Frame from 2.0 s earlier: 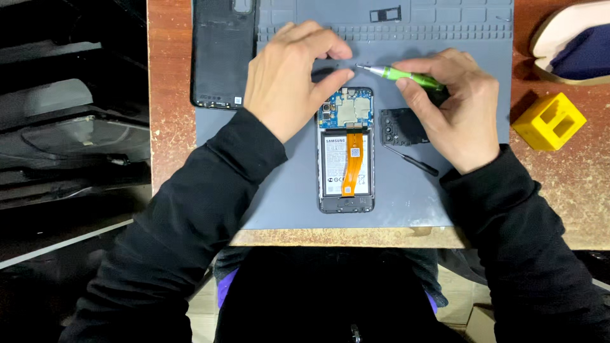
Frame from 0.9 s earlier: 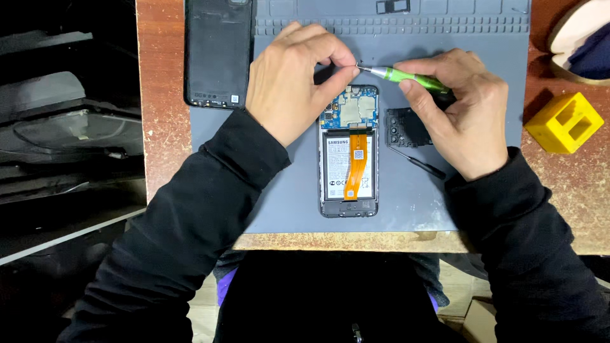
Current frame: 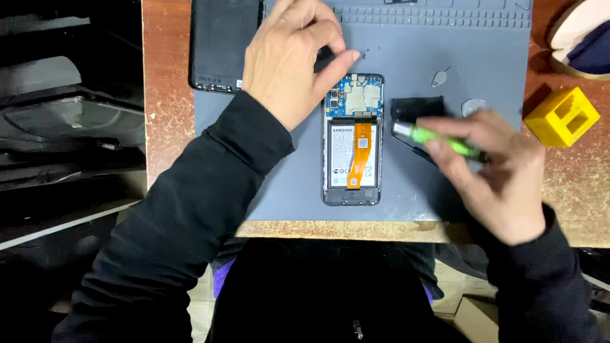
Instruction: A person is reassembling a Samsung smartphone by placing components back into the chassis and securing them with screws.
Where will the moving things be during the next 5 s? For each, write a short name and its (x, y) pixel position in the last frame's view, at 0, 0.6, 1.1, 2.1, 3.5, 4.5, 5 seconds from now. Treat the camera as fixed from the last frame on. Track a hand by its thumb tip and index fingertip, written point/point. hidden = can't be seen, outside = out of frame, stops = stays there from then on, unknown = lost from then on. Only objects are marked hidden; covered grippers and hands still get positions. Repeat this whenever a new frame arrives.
green precision screwdriver: (437, 141) (412, 215) (407, 214) (410, 215) (446, 143) stops
small black screwdriver: (421, 154) (421, 154) (421, 154) (421, 154) (395, 208) (370, 203) (359, 203)
tiny screw: (362, 147) (361, 202) (357, 203) (358, 203) hidden hidden hidden
left hand: (348, 48)/(334, 54) (340, 179)/(340, 168) (331, 184)/(330, 179) (338, 198)/(337, 195) (350, 204)/(344, 196) (347, 206)/(342, 196) (343, 206)/(339, 197)
right hand: (434, 141)/(428, 125) (409, 218)/(402, 205) (403, 217)/(396, 204) (406, 217)/(400, 205) (390, 215)/(385, 205) (381, 214)/(374, 204) (367, 215)/(377, 223)

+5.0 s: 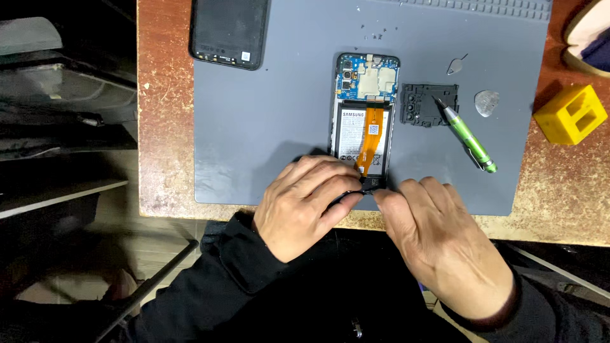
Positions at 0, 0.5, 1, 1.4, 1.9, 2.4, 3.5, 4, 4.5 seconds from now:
small black screwdriver: (376, 191) (374, 192) (372, 193) (377, 193) (373, 193) (376, 192) (372, 194) (464, 59) (450, 57)
right hand: (383, 204)/(394, 212) (379, 201)/(397, 221) (387, 202)/(391, 220) (381, 199)/(394, 213) (379, 198)/(393, 214) (372, 202)/(400, 211) (391, 198)/(392, 218) (465, 64)/(465, 57) (464, 77)/(470, 73)

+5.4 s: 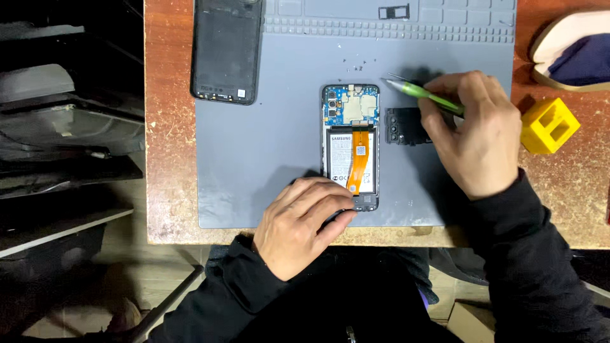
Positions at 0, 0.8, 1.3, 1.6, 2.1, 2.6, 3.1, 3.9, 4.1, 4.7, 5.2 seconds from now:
green precision screwdriver: (429, 97) (416, 81) (444, 134) (457, 208) (443, 220) (440, 215) (439, 214) (442, 217) (442, 216) (445, 219) (439, 225)
tiny screw: hidden (366, 62) (384, 141) (394, 186) (377, 211) (377, 208) stops
left hand: (354, 211)/(349, 204) (356, 210)/(351, 203) (356, 211)/(351, 203) (360, 210)/(352, 202) (367, 214)/(362, 204) (365, 211)/(362, 203) (371, 212)/(367, 204) (377, 207)/(376, 205) stops
right hand: (430, 102)/(435, 91) (413, 85)/(421, 80) (437, 135)/(441, 123) (441, 212)/(449, 200) (426, 220)/(428, 212) (423, 214)/(425, 209) (424, 215)/(424, 208) (425, 217)/(426, 208) (425, 217)/(427, 208) (424, 217)/(428, 211) (416, 226)/(422, 217)

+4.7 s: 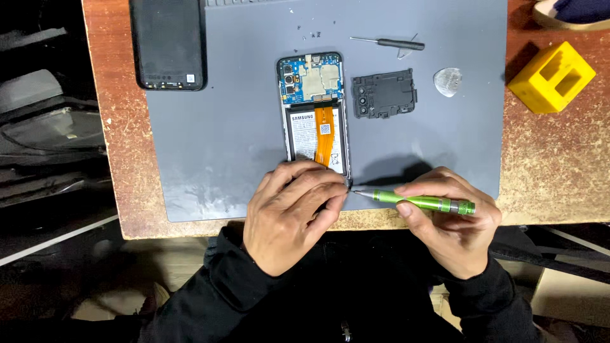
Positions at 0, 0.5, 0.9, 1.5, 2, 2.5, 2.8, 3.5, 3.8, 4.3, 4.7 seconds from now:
right hand: (399, 199)/(403, 192) (390, 209)/(395, 200) (393, 212)/(397, 204) (399, 209)/(403, 199) (403, 206)/(404, 198) (400, 212)/(403, 202) stops

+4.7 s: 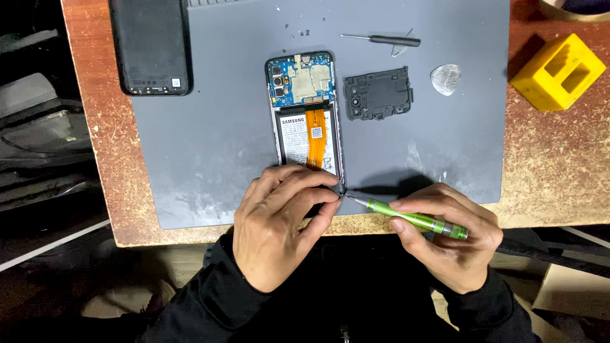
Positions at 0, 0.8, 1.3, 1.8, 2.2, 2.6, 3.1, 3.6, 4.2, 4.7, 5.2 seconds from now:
green precision screwdriver: (407, 215) (406, 218) (405, 218) (407, 219) (407, 218) (405, 218) (403, 222) (388, 229) (409, 198) (424, 111) (392, 77)
left hand: (334, 196)/(330, 198) (335, 195)/(329, 199) (337, 197)/(333, 200) (334, 196)/(336, 198) (335, 197)/(333, 202) (333, 197)/(329, 201) (329, 198)/(327, 200) (319, 201)/(321, 204) (324, 204)/(334, 198) (326, 204)/(334, 198) (321, 207)/(329, 201)
right hand: (392, 214)/(396, 205) (388, 217)/(391, 208) (388, 214)/(391, 208) (391, 215)/(393, 208) (389, 216)/(393, 207) (389, 215)/(391, 208) (387, 218)/(391, 210) (370, 235)/(371, 218) (392, 200)/(395, 191) (416, 115)/(428, 100) (391, 59)/(399, 49)

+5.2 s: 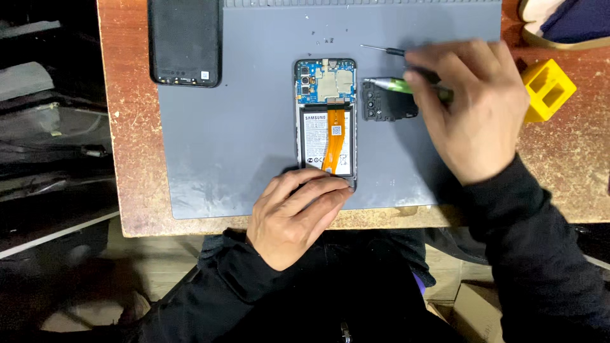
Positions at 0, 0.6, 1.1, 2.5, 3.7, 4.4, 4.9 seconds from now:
small black screwdriver: (397, 51) (411, 101) (387, 196) (378, 196) (364, 194) (369, 196) (369, 195)
left hand: (340, 196)/(349, 190) (341, 194)/(341, 190) (341, 193)/(342, 186) (338, 194)/(339, 187) stops
right hand: (408, 66)/(415, 58) (410, 95)/(418, 92) (383, 197)/(378, 193) (369, 200)/(367, 187) (358, 204)/(368, 208) (356, 200)/(368, 193) (364, 210)/(367, 194)

